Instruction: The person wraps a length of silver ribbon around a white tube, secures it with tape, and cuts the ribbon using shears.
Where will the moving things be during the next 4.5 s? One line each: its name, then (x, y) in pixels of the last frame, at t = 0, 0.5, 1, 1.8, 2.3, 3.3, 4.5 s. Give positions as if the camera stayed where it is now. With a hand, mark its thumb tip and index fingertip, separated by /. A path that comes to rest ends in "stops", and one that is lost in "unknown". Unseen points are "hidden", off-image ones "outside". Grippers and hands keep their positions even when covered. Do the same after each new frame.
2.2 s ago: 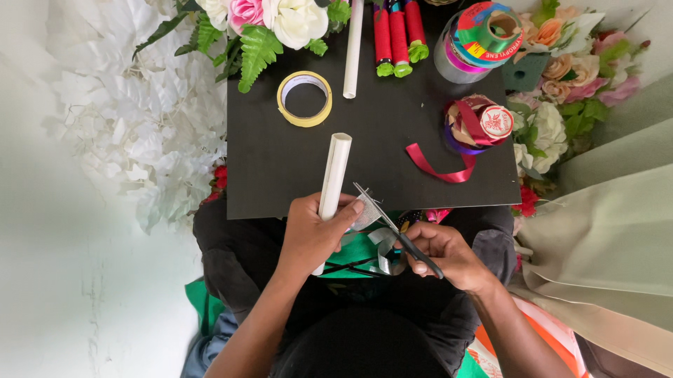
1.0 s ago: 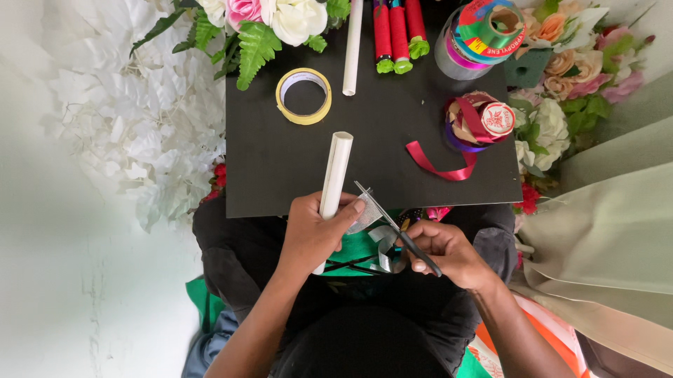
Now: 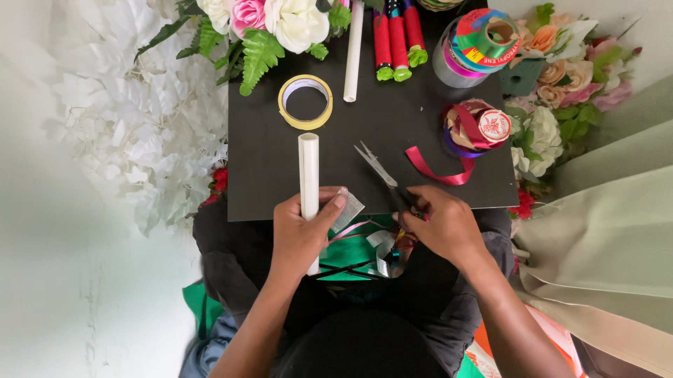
white tube: (310, 203) (313, 206) (313, 211) (138, 241) (303, 220) (358, 225) (284, 204)
silver ribbon: (348, 209) (352, 212) (362, 219) (318, 204) (379, 225) (374, 239) (321, 210)
scissors with black and red handles: (390, 184) (373, 163) (366, 165) (366, 165) (366, 165) (366, 165) (374, 167)
left hand: (343, 200)/(342, 197) (346, 205)/(344, 201) (352, 215)/(352, 208) (183, 245)/(223, 226) (335, 220)/(343, 214) (374, 246)/(357, 259) (315, 206)/(313, 207)
right hand: (406, 216)/(409, 191) (381, 197)/(392, 172) (341, 244)/(338, 222) (388, 243)/(381, 236) (393, 248)/(380, 238) (377, 226)/(380, 223) (380, 199)/(393, 183)

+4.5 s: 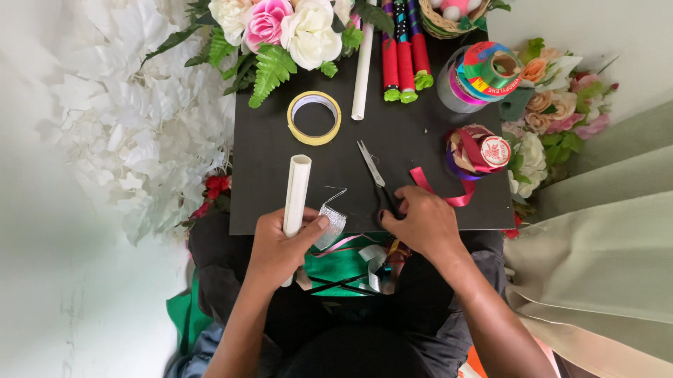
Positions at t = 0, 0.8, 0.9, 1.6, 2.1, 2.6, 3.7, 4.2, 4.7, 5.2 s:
white tube: (293, 218) (304, 213) (307, 214) (311, 213) (311, 212) (313, 211) (319, 213) (308, 212) (316, 223) (314, 222)
silver ribbon: (330, 226) (339, 225) (341, 226) (344, 225) (344, 225) (345, 225) (350, 230) (344, 225) (352, 232) (352, 230)
scissors with black and red handles: (380, 184) (382, 249) (381, 250) (378, 247) (378, 246) (380, 246) (382, 245) (390, 200) (378, 172) (379, 166)
left hand: (325, 222)/(322, 222) (333, 217)/(334, 217) (338, 218)/(337, 218) (340, 218)/(342, 214) (340, 217)/(341, 213) (343, 214)/(344, 214) (348, 217)/(350, 217) (339, 212)/(340, 210) (346, 221)/(346, 219) (345, 220)/(345, 217)
right hand: (385, 216)/(397, 200) (397, 295)/(382, 265) (396, 295)/(381, 267) (390, 286)/(378, 266) (389, 286)/(378, 264) (389, 283)/(380, 264) (391, 281)/(384, 263) (398, 239)/(402, 216) (386, 205)/(396, 187) (379, 200)/(392, 200)

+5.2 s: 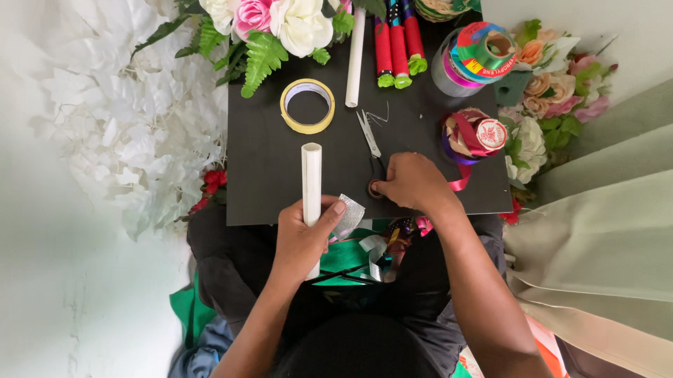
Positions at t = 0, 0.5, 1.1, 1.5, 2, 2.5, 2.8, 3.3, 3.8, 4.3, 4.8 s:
white tube: (311, 210) (313, 204) (331, 213) (338, 200) (354, 202) (382, 193) (424, 210) (399, 223) (401, 236) (394, 222) (379, 224)
silver ribbon: (349, 216) (352, 208) (389, 265) (346, 247) (348, 246) (346, 227) (371, 203) (354, 209) (381, 221) (374, 229) (374, 221)
left hand: (342, 206)/(342, 204) (345, 195)/(345, 192) (323, 194)/(349, 182) (332, 186)/(352, 174) (350, 183)/(366, 180) (336, 180)/(367, 180) (357, 212)/(358, 194) (344, 211)/(342, 196) (373, 222)/(373, 210) (366, 222)/(361, 190) (372, 215)/(371, 205)
right hand: (376, 187)/(389, 187) (337, 240)/(338, 200) (384, 268)/(385, 263) (349, 261)/(356, 253) (338, 254)/(337, 241) (342, 237)/(344, 224) (359, 220)/(365, 204) (434, 263)/(422, 203) (400, 266)/(402, 209) (393, 241)/(391, 204) (390, 240)/(381, 212)

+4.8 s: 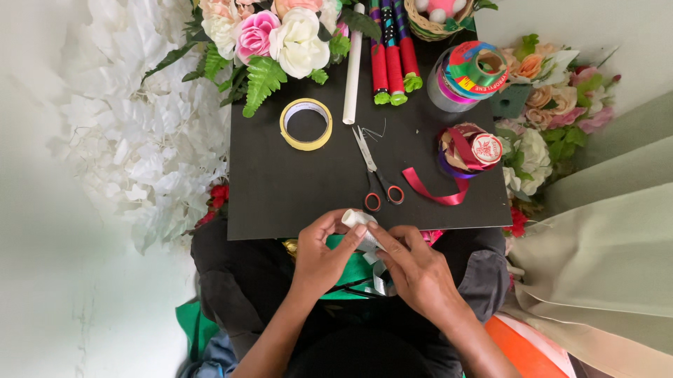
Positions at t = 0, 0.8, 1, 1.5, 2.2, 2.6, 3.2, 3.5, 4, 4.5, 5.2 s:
white tube: (372, 236) (386, 256) (382, 254) (374, 252) (375, 261) (375, 255) (374, 251) (373, 250) (362, 248) (349, 239) (338, 230)
silver ribbon: (367, 233) (364, 239) (366, 239) (355, 235) (355, 239) (354, 237) (355, 230) (355, 225) (351, 225) (337, 210) (350, 247)
left hand: (364, 227)/(364, 218) (364, 232)/(364, 219) (365, 230)/(363, 218) (353, 218)/(354, 216) (354, 226)/(347, 196) (348, 222)/(345, 193) (348, 224)/(351, 213) (354, 225)/(355, 210) (349, 225)/(354, 207) (331, 212)/(340, 198) (330, 179)/(342, 172)
right hand: (383, 252)/(373, 224) (373, 259)/(373, 215) (371, 258)/(372, 213) (363, 262)/(363, 219) (362, 266)/(362, 223) (362, 261)/(365, 220) (364, 257)/(368, 219) (364, 256)/(369, 219) (358, 259)/(359, 226) (347, 263)/(370, 213) (459, 193)/(462, 182)

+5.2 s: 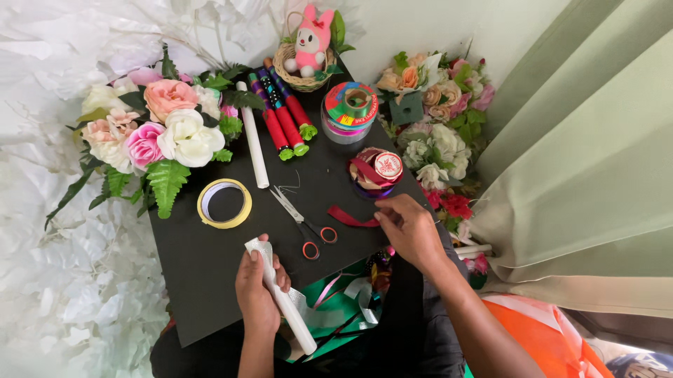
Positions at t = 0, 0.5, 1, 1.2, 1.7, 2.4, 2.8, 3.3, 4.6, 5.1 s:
white tube: (281, 295) (280, 299) (277, 303) (276, 302) (276, 302) (274, 303) (275, 304) (277, 300) (299, 294) (301, 298)
silver ribbon: (298, 307) (267, 258) (264, 260) (264, 259) (263, 257) (263, 258) (263, 258) (265, 257) (283, 261) (282, 267)
left hand: (254, 251)/(267, 238) (255, 256)/(268, 239) (252, 258)/(265, 238) (251, 257)/(266, 238) (251, 256)/(267, 239) (249, 257)/(265, 238) (249, 257)/(265, 238) (255, 257)/(266, 239) (284, 266)/(283, 244) (276, 266)/(286, 244)
right hand: (377, 216)/(375, 205) (365, 225)/(364, 219) (325, 215)/(320, 211) (246, 217)/(235, 215) (203, 217)/(204, 217) (207, 222)/(209, 219) (197, 221)/(198, 219) (242, 241)/(231, 219) (291, 260)/(287, 233) (288, 263)/(284, 236)

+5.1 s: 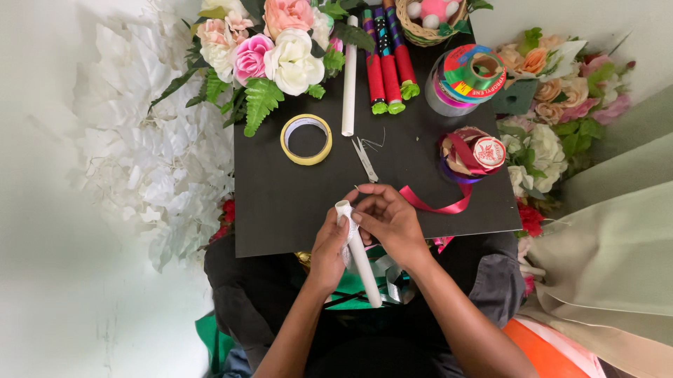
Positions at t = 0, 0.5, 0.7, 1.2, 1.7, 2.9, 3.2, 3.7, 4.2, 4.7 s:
white tube: (359, 254) (360, 257) (358, 256) (367, 264) (383, 288) (351, 242) (351, 240) stops
silver ribbon: (348, 218) (349, 217) (349, 216) (349, 220) (372, 238) (364, 238) stops
left hand: (345, 216)/(357, 198) (346, 216)/(356, 197) (347, 215)/(356, 197) (351, 221)/(357, 206) (370, 239)/(381, 236) (346, 193)/(353, 173) (348, 193)/(356, 173) (349, 191)/(354, 170) stops
right hand: (355, 217)/(359, 189) (357, 216)/(361, 188) (357, 215)/(361, 187) (359, 224)/(365, 189) (375, 244)/(383, 213) (355, 199)/(367, 173) (354, 201)/(367, 174) (353, 199)/(368, 172) (352, 199)/(368, 170) (369, 189)/(368, 185)

